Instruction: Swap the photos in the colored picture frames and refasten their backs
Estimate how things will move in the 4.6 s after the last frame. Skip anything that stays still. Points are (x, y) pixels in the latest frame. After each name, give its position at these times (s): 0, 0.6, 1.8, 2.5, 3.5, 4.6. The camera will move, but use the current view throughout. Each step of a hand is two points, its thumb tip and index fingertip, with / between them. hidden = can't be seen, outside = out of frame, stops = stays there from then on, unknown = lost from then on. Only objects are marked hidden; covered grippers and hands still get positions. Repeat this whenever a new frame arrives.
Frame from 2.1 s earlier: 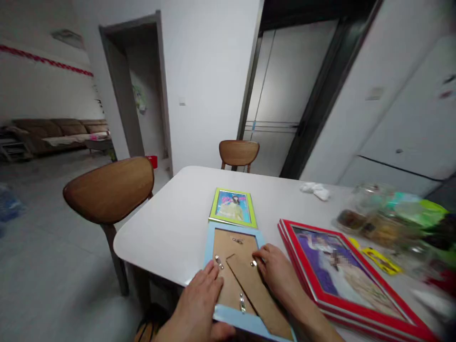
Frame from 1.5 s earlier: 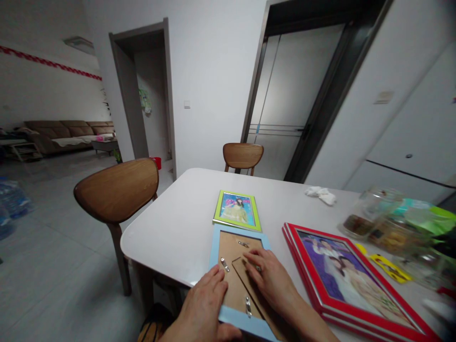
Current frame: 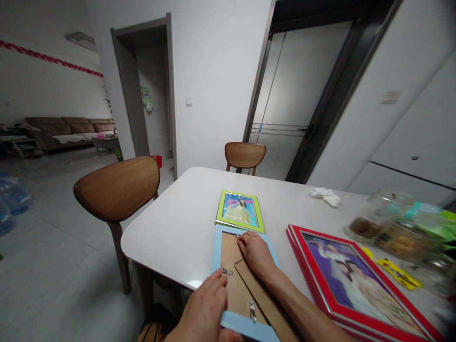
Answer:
light blue picture frame: (247, 277) (247, 279) (249, 273) (249, 271) (372, 268) (329, 246)
left hand: outside/(231, 296) outside/(231, 289) outside/(230, 307) (231, 338)/(230, 306) (359, 305)/(322, 253) (264, 243)/(257, 220)
right hand: (240, 240)/(237, 245) (240, 234)/(239, 234) (248, 311)/(251, 327) (257, 310)/(244, 310) (420, 283)/(394, 270) (376, 271)/(381, 256)

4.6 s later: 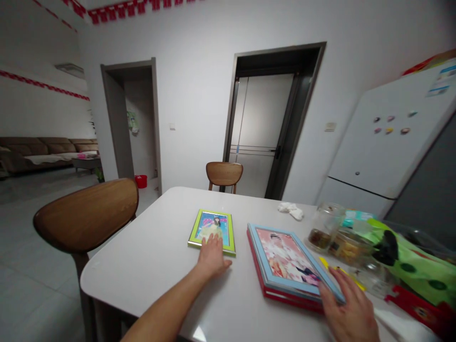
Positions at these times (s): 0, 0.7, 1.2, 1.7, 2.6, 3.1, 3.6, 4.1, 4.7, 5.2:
lime green picture frame: (213, 231) (210, 283) (201, 282) (204, 287) (204, 287) (204, 286) (208, 288) (205, 284) (202, 298) (205, 340)
brown backing board with stand: hidden hidden (202, 278) (206, 283) (205, 282) (206, 283) (209, 286) (206, 282) (204, 291) (194, 281)
photo of woman in yellow dress: (213, 229) (211, 279) hidden hidden hidden hidden hidden hidden hidden hidden
left hand: (232, 263)/(227, 240) outside/(226, 305) (175, 312)/(170, 281) (179, 332)/(179, 296) (194, 341)/(190, 316) (194, 339)/(189, 317) (195, 341)/(188, 319) (196, 338)/(191, 309) outside/(186, 327) (173, 289)/(173, 269)
right hand: (319, 281)/(325, 265) (246, 289)/(247, 269) (205, 299)/(202, 278) (208, 308)/(202, 288) (194, 289)/(190, 285) (197, 273)/(193, 271) (227, 275)/(222, 278) (205, 252)/(204, 252) (202, 298)/(206, 281) (194, 279)/(195, 274)

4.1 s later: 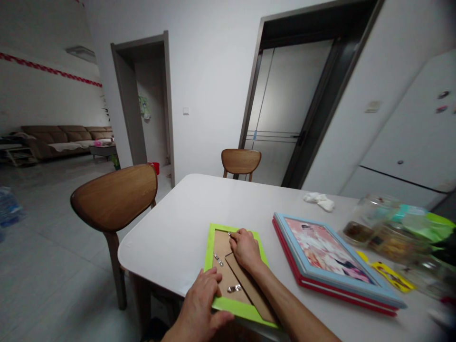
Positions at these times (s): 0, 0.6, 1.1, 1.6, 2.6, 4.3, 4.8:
lime green picture frame: (237, 269) (239, 282) (247, 322) (238, 276) (253, 290) (245, 334) (245, 334)
brown backing board with stand: (237, 267) (237, 276) (231, 270) (182, 260) (169, 273) stops
photo of woman in yellow dress: hidden hidden hidden (236, 270) (211, 253) (227, 258) (258, 263)
left hand: (233, 317)/(225, 291) (227, 331)/(223, 307) (208, 271)/(206, 252) (163, 255)/(165, 248) (194, 275)/(194, 246) (201, 274)/(212, 262) (234, 302)/(220, 265)
right hand: (232, 238)/(230, 237) (235, 281)/(237, 266) (231, 264)/(229, 259) (271, 286)/(269, 264) (282, 289)/(282, 267) (253, 282)/(242, 269) unknown

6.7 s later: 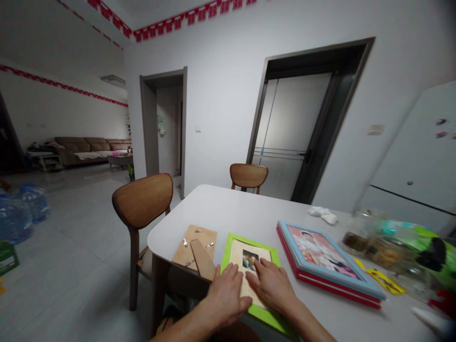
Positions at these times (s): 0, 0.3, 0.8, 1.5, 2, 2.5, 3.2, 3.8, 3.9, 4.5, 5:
lime green picture frame: (253, 276) (253, 276) (253, 276) (252, 270) (250, 270) (251, 271) (251, 274) (250, 273) (250, 273) (250, 274) (253, 250)
brown backing board with stand: (197, 249) (195, 249) (200, 245) (251, 268) (249, 267) (249, 268) (250, 271) (249, 270) (250, 271) (248, 274) (253, 249)
left hand: (253, 299)/(247, 275) (206, 288)/(210, 254) (193, 270)/(195, 250) (251, 301)/(242, 290) (242, 311)/(238, 288) (242, 309)/(239, 292) (244, 312)/(240, 293) (242, 314)/(240, 287) (242, 315)/(240, 290) (242, 320)/(238, 283) (256, 284)/(260, 269)
right hand: (250, 270)/(252, 262) (237, 267)/(239, 257) (206, 261)/(202, 248) (263, 293)/(259, 281) (253, 297)/(243, 292) (256, 294)/(246, 281) (262, 273)/(256, 268) (236, 273)/(232, 271) (239, 260)/(235, 257) (241, 239)/(245, 244) (280, 255)/(274, 253)

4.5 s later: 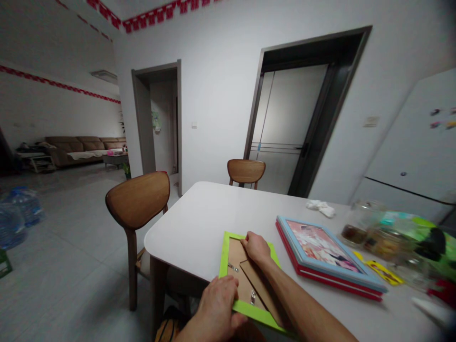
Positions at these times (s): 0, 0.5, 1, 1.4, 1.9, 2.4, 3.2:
light blue picture frame: (323, 249) (323, 249) (323, 249) (323, 249) (324, 265) (257, 228) hidden
lime green picture frame: (251, 275) (252, 250) (323, 236) (327, 243) (312, 235) (254, 210) (293, 219)
brown backing board with stand: (249, 274) (254, 248) hidden hidden hidden hidden hidden
photo of woman in yellow dress: hidden hidden (323, 235) (327, 242) (312, 235) (254, 209) (291, 218)
red picture frame: (330, 280) (330, 280) (330, 280) (330, 280) (321, 275) (254, 235) hidden
red picture frame: (330, 286) (330, 286) (330, 286) (330, 286) (319, 280) (254, 239) hidden
left hand: (244, 324)/(239, 284) (259, 286)/(262, 271) (307, 243)/(287, 226) (316, 257)/(300, 236) (300, 256)/(292, 239) (245, 224)/(239, 216) (295, 232)/(272, 192)
right hand: (240, 237)/(245, 242) (282, 254)/(275, 251) (350, 240)/(344, 231) (354, 248)/(348, 243) (338, 250)/(328, 250) (273, 218)/(264, 219) (287, 231)/(300, 202)

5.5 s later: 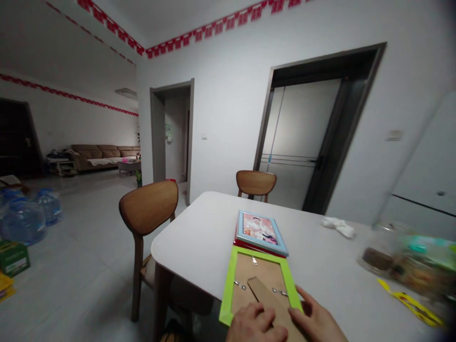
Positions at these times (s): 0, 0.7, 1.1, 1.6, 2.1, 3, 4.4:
lime green picture frame: (261, 291) (262, 296) (260, 294) (261, 294) (262, 292) (260, 293) (271, 304)
brown backing board with stand: (261, 291) (262, 295) (260, 291) (260, 292) (261, 290) (259, 291) (233, 260)
right hand: (290, 306)/(283, 287) (282, 289)/(277, 290) (267, 308)/(259, 301) (260, 316)/(257, 319) (238, 276)/(239, 280) (254, 264)/(251, 259) (284, 292)/(286, 279)

